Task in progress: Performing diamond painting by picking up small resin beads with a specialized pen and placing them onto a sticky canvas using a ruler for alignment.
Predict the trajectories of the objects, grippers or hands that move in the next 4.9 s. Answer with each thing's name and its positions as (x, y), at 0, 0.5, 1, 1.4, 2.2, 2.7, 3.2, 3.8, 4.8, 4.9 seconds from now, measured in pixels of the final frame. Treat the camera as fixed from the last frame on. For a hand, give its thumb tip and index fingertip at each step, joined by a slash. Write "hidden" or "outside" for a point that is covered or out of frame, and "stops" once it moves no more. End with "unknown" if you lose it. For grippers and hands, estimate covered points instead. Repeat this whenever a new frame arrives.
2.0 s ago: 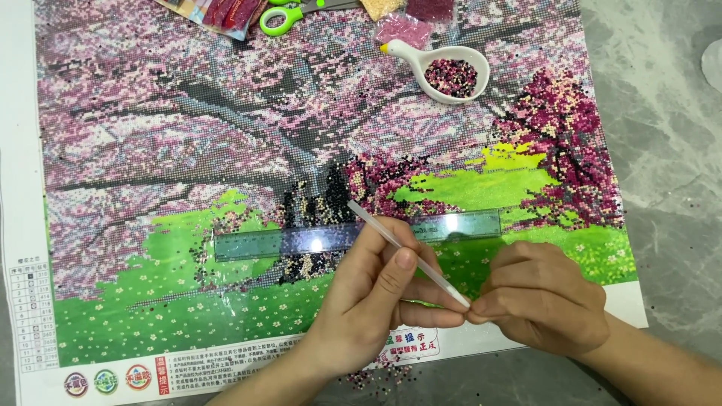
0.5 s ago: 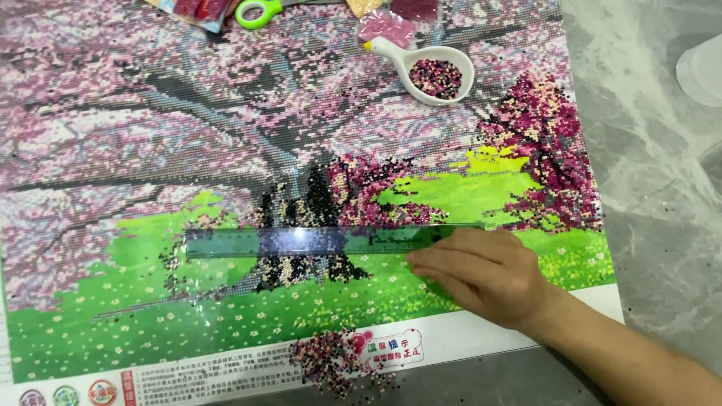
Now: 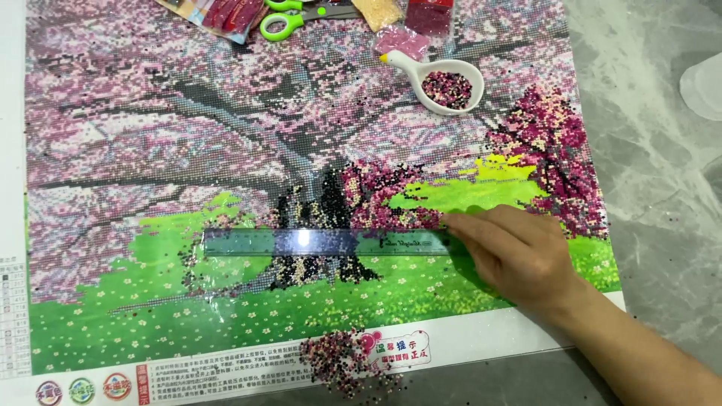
translucent white diamond painting pen: hidden hidden (345, 198) (383, 192) (401, 199) (397, 198) (396, 196) (399, 200) (383, 188) (384, 189)
right hand: (455, 223)/(446, 222) (443, 224)/(434, 221) (436, 242)/(442, 222) (440, 233)/(448, 217) (457, 210)/(445, 206) (453, 212)/(441, 208) (435, 228)/(429, 212) (429, 236)/(420, 209) (423, 242)/(418, 216) (421, 244)/(416, 216)

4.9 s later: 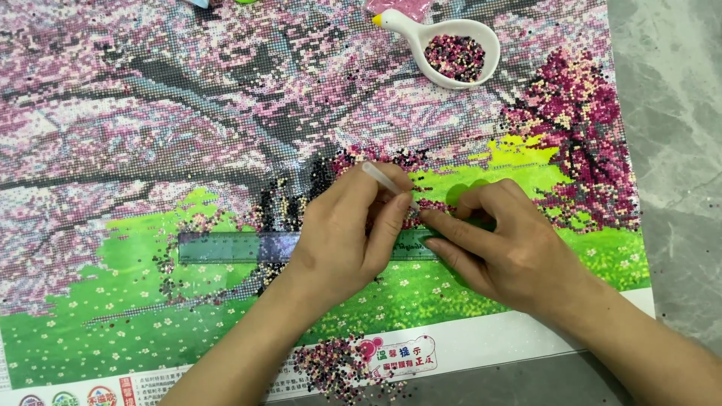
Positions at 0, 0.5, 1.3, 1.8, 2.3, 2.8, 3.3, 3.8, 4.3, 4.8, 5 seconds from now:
translucent white diamond painting pen: (388, 185) (386, 184) (384, 181) (386, 186) (374, 177) (375, 212) (410, 244) (406, 225) (385, 188) (398, 232) (392, 235)
transparent green ruler: (332, 246) (332, 246) (332, 246) (332, 246) (332, 246) (329, 245) (330, 249) (334, 252) (317, 233) (315, 224) (314, 227)
left hand: (402, 199)/(405, 184) (400, 196)/(403, 182) (400, 195)/(401, 182) (402, 198)/(404, 185) (390, 190)/(392, 181) (389, 245)/(388, 246) (395, 252)/(396, 240) (399, 272)/(403, 238) (391, 220)/(388, 201) (379, 224)/(407, 204) (388, 228)/(405, 201)
right hand: (431, 243)/(425, 212) (432, 244)/(423, 208) (428, 242)/(420, 204) (437, 244)/(437, 205) (426, 251)/(421, 209) (436, 290)/(438, 249) (443, 280)/(448, 258) (447, 267)/(466, 262) (444, 235)/(441, 212) (439, 221)/(446, 205) (436, 228)/(441, 211)

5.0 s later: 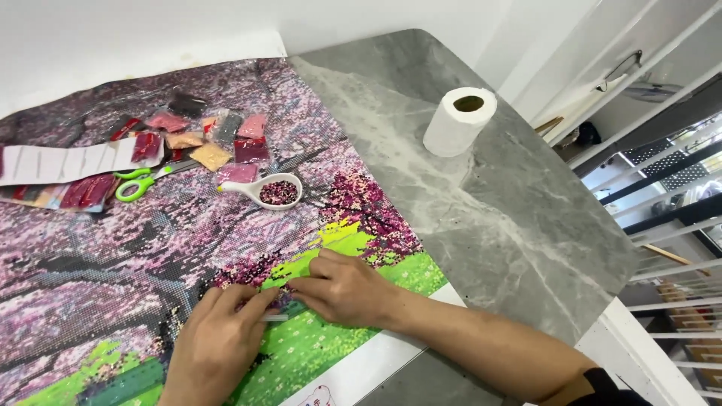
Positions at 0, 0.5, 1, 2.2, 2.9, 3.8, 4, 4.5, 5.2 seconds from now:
translucent white diamond painting pen: (272, 318) (256, 293) (283, 326) (283, 311) (296, 316) (267, 324) (254, 324) (277, 331) (265, 341)
transparent green ruler: (209, 336) (214, 329) (209, 329) (220, 318) (225, 318) (228, 318) (227, 320) (242, 320) (242, 347)
left hand: (267, 315)/(273, 291) (259, 292)/(255, 283) (264, 321)/(277, 294) (240, 314)/(259, 319) (273, 328)/(271, 343) (231, 343)/(267, 327) (211, 344)/(253, 319) (245, 349)/(265, 340) (261, 345)/(278, 321)
right hand: (291, 297)/(290, 285) (292, 306)/(289, 291) (293, 297)/(299, 294) (304, 291)/(301, 279) (306, 284)/(300, 282) (296, 359)/(297, 351) (314, 293)/(293, 294) (306, 296)/(301, 290) (312, 320)/(297, 314)

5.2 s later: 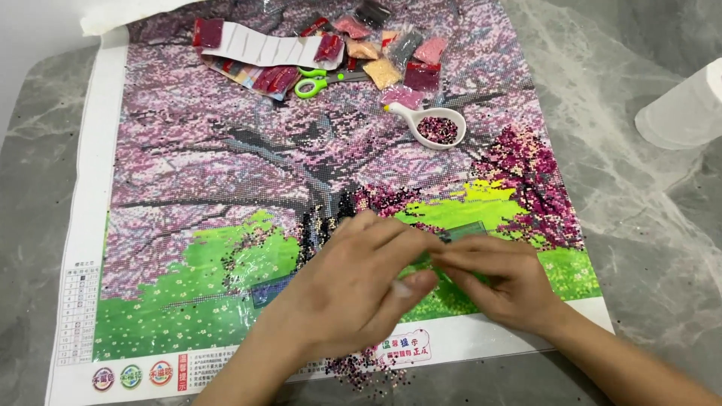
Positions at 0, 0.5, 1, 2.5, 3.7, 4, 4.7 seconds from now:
translucent white diamond painting pen: (408, 270) (416, 278) (421, 259) (408, 252) (429, 302) (411, 253) (411, 252)
left hand: (429, 276)/(437, 258) (451, 291)/(430, 280) (445, 268)/(421, 257) (439, 263)/(412, 247) (442, 322)/(434, 307) (441, 276)/(426, 262) (446, 277)/(426, 258)
right hand: (447, 269)/(436, 258) (466, 319)/(481, 283) (469, 301)/(491, 280) (479, 279)/(487, 265) (443, 260)/(450, 247) (451, 265)/(451, 255) (450, 292)/(451, 276)

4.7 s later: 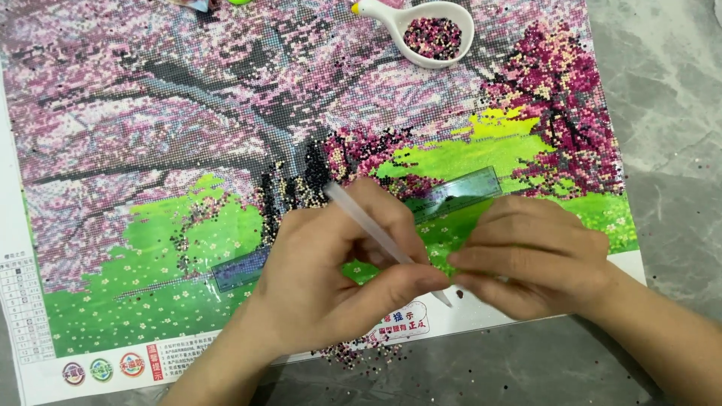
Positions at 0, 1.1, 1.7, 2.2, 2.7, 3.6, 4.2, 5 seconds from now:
translucent white diamond painting pen: (389, 245) (416, 245) (395, 365) (393, 388) (400, 373) outside (115, 334) (256, 232)
left hand: (441, 280)/(411, 254) (438, 266)/(418, 246) (407, 396)/(390, 383) (401, 403)/outside (405, 388)/outside outside (161, 329)/(125, 326) (276, 232)/(272, 216)
right hand: (449, 279)/(450, 257) (446, 278)/(443, 267) (430, 296)/(426, 287) (429, 298)/(427, 292) (428, 299)/(427, 293) (428, 305)/(424, 294) (415, 285)/(396, 236) (414, 276)/(399, 227)

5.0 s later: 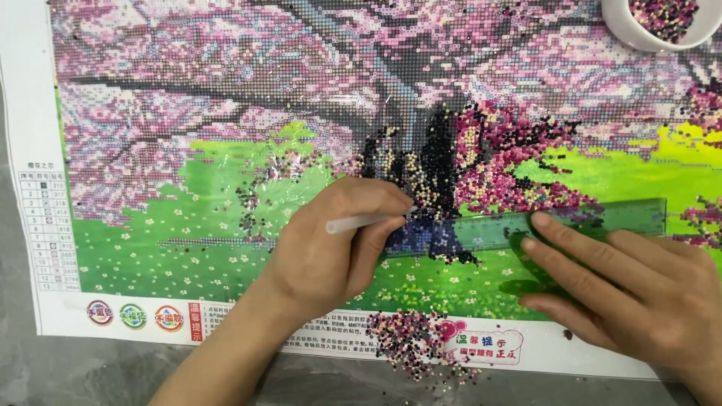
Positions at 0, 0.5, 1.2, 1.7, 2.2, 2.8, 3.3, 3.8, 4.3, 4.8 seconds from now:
translucent white diamond painting pen: (370, 219) (379, 228) (387, 222) (325, 206) (419, 264) (434, 246) (420, 252) (409, 254) (440, 361) (449, 305)
transparent green ruler: (485, 232) (486, 235) (480, 236) (483, 250) (509, 255) (503, 234) (505, 244) (507, 256) (510, 268) (511, 272)
left hand: (395, 224)/(397, 203) (402, 224)/(408, 213) (406, 219)/(412, 213) (359, 211)/(370, 195) (410, 245)/(422, 242) (381, 224)/(436, 210) (364, 235)/(421, 220) (343, 251)/(409, 219) (408, 357)/(451, 345) (411, 302)/(444, 275)
right hand: (522, 302)/(528, 245) (519, 306)/(524, 251) (521, 302)/(528, 251) (536, 285)/(543, 269) (500, 315)/(519, 246) (507, 296)/(527, 217) (505, 305)/(520, 209) (512, 301)/(519, 212) (523, 285)/(528, 225) (526, 286)/(550, 226)

